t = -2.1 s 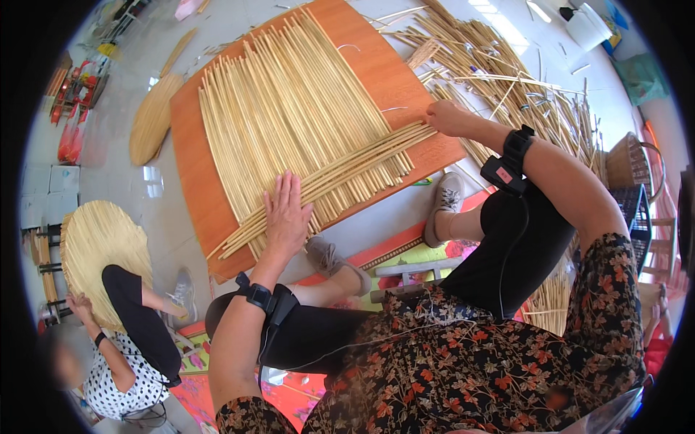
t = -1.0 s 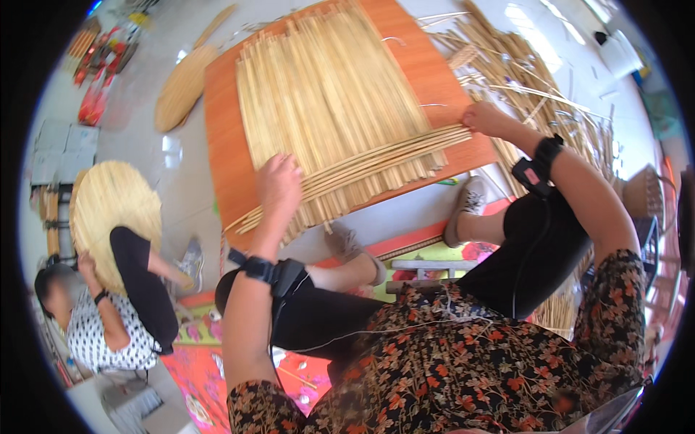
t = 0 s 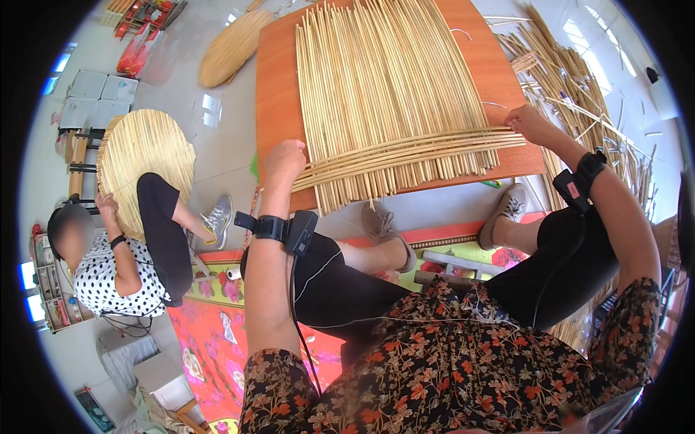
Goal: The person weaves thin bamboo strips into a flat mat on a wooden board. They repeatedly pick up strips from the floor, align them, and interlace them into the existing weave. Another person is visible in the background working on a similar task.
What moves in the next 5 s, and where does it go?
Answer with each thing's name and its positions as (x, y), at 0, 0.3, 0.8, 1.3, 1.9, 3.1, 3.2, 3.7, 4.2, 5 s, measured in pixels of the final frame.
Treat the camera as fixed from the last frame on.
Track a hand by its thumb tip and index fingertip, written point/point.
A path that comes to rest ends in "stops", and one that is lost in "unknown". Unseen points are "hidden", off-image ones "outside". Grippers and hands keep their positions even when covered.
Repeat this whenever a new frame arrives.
bundle of bamboo strips: hidden hidden hidden hidden hidden hidden hidden (525, 324) (508, 341) (509, 347)
thin bamboo strip: (402, 141) (403, 141) (403, 141) (399, 141) (403, 141) (452, 139) (452, 139) hidden hidden hidden
left hand: (297, 153)/(300, 148) (300, 153)/(303, 154) (293, 154)/(297, 152) (293, 157)/(297, 153) (295, 156)/(299, 153) (361, 166)/(368, 172) (393, 158)/(395, 173) (424, 129)/(413, 146) (387, 127)/(375, 142) (395, 120)/(382, 133)
right hand: (512, 124)/(507, 124) (507, 125)/(504, 124) (510, 128)/(503, 128) (503, 127)/(502, 128) (507, 129)/(506, 126) (621, 163)/(617, 160) (615, 220)/(610, 215) (524, 340)/(526, 342) (510, 343)/(523, 343) (506, 347)/(511, 346)

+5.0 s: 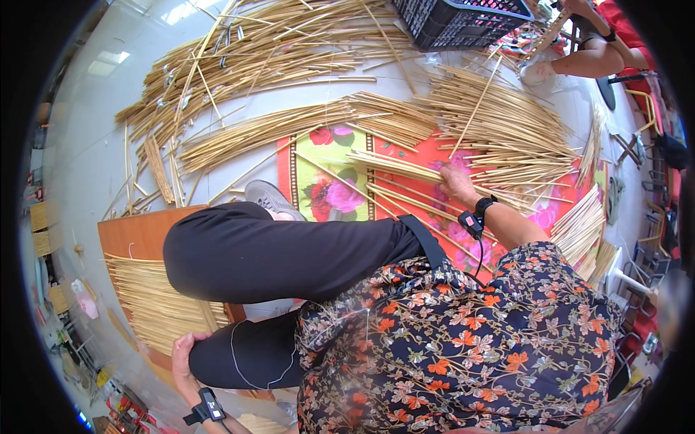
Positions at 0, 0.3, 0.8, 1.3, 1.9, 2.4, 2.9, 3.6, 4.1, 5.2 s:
bundle of bamboo strips: (445, 177) (443, 178) (423, 172) (399, 123) (346, 42) (97, 187) (124, 342) (139, 376) (145, 380) (133, 325)
left hand: (190, 335)/(202, 341) (187, 332)/(199, 337) (186, 332)/(200, 337) (192, 333)/(210, 334) (200, 349)/(217, 350) (162, 312)/(127, 297) (160, 339)/(165, 338) (137, 372)/(132, 362) (143, 377)/(137, 371) (196, 334)/(197, 314)
right hand: (443, 186)/(443, 177) (440, 185)/(441, 176) (419, 177)/(423, 170) (396, 130)/(393, 128) (325, 121)/(325, 120) (126, 243)/(124, 241) (160, 365)/(139, 370) (179, 364)/(194, 358) (169, 349)/(181, 343) (146, 364)/(155, 366)

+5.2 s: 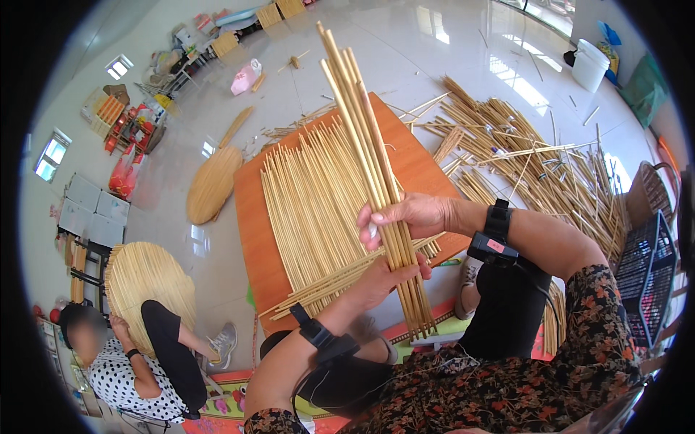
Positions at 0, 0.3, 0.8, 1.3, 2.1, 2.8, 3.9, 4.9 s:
bundle of bamboo strips: (382, 190) (378, 199) (377, 206) (376, 213) (391, 214) (380, 227) (263, 247) (271, 248)
thin bamboo strip: hidden hidden hidden hidden hidden (404, 164) (367, 236) (364, 256)
left hand: (419, 267)/(426, 260) (413, 263)/(424, 259) (398, 252)/(410, 257) (395, 248)/(412, 245) (393, 258)/(418, 264) (392, 254)/(396, 222) (272, 244)/(262, 201) (279, 237)/(271, 197)
right hand: (372, 215)/(361, 223) (374, 228)/(355, 231) (369, 217)/(363, 213) (376, 174)/(373, 180) (397, 142)/(388, 152) (407, 133)/(401, 138) (431, 195)/(431, 200) (434, 211)/(430, 210)

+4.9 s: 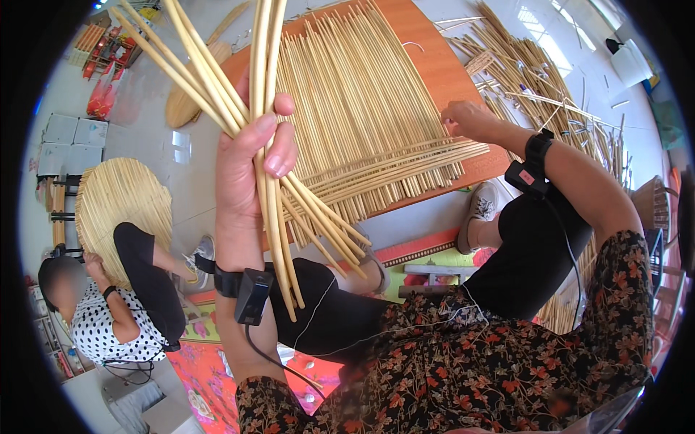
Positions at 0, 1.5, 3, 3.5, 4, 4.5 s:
bundle of bamboo strips: (255, 136) (359, 113) (374, 115) (395, 110) (586, 116) (618, 149)
left hand: (268, 119)/(265, 68) (370, 135)/(380, 113) (400, 149)/(406, 146) (417, 140)/(421, 129) (583, 162)/(583, 149) (604, 191)/(601, 177)
right hand: (452, 129)/(448, 126) (406, 41)/(396, 45) (394, 59)/(392, 66) (429, 26)/(394, 43) (572, 81)/(567, 83) (605, 151)/(596, 133)

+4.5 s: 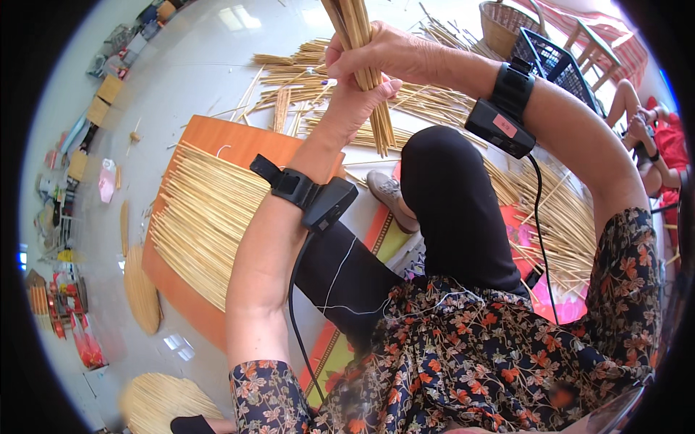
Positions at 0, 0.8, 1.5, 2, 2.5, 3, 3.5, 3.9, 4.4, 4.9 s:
bundle of bamboo strips: (358, 49) (272, 72) (268, 61) (267, 63) (287, 74) (325, 64) (361, 45) (390, 69) (322, 62) (250, 92)
small pile of bamboo strips: hidden (411, 84) (397, 99) (389, 118) (390, 122) (383, 111) (359, 74) stops
left hand: (398, 82)/(389, 77) (320, 82)/(314, 90) (319, 75)/(316, 82) (319, 77)/(318, 82) (321, 70)/(322, 75) (365, 80)/(363, 90) (359, 103)/(332, 98) (345, 116)/(331, 112) (341, 90)/(320, 86) (309, 66)/(297, 66)
right hand: (330, 74)/(327, 68) (411, 189)/(408, 190) (415, 170)/(408, 136) (409, 151)/(406, 145) (421, 151)/(414, 123) (321, 8)/(289, 28) (345, 75)/(345, 75) (372, 116)/(373, 115) (338, 104)/(344, 106) (295, 103)/(305, 97)

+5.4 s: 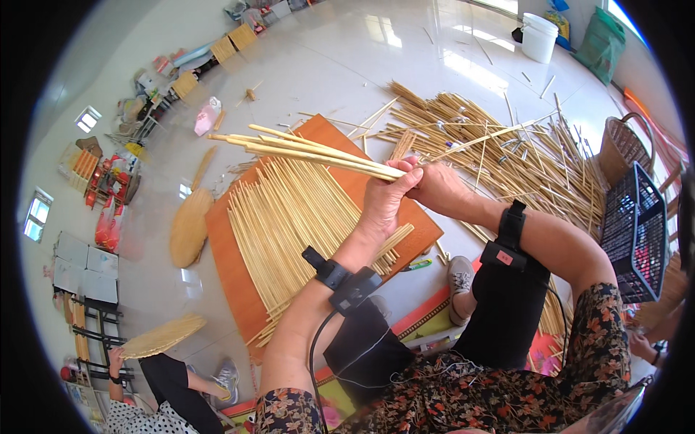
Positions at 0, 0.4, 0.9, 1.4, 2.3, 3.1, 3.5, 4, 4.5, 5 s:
bundle of bamboo strips: (364, 165) (373, 174) (394, 170) (402, 165) (401, 170) (398, 169) (448, 147) (446, 148) stops
thin bamboo strip: hidden hidden hidden hidden (395, 180) (387, 179) (295, 216) (320, 261) (315, 260) (313, 257)
left hand: (415, 174)/(408, 170) (394, 161)/(390, 159) (398, 165)/(392, 155) (361, 156)/(366, 152) (360, 159)/(349, 152) (324, 156)/(324, 160) (192, 265)/(195, 267) (239, 303)/(241, 304) (242, 305)/(241, 304) (305, 263)/(305, 259)
right hand: (402, 192)/(409, 186) (422, 186)/(426, 174) (432, 216)/(442, 212) (438, 220)/(447, 218) (434, 222)/(444, 223) (431, 209)/(438, 208) (467, 183)/(474, 183) (453, 181)/(463, 183) stops

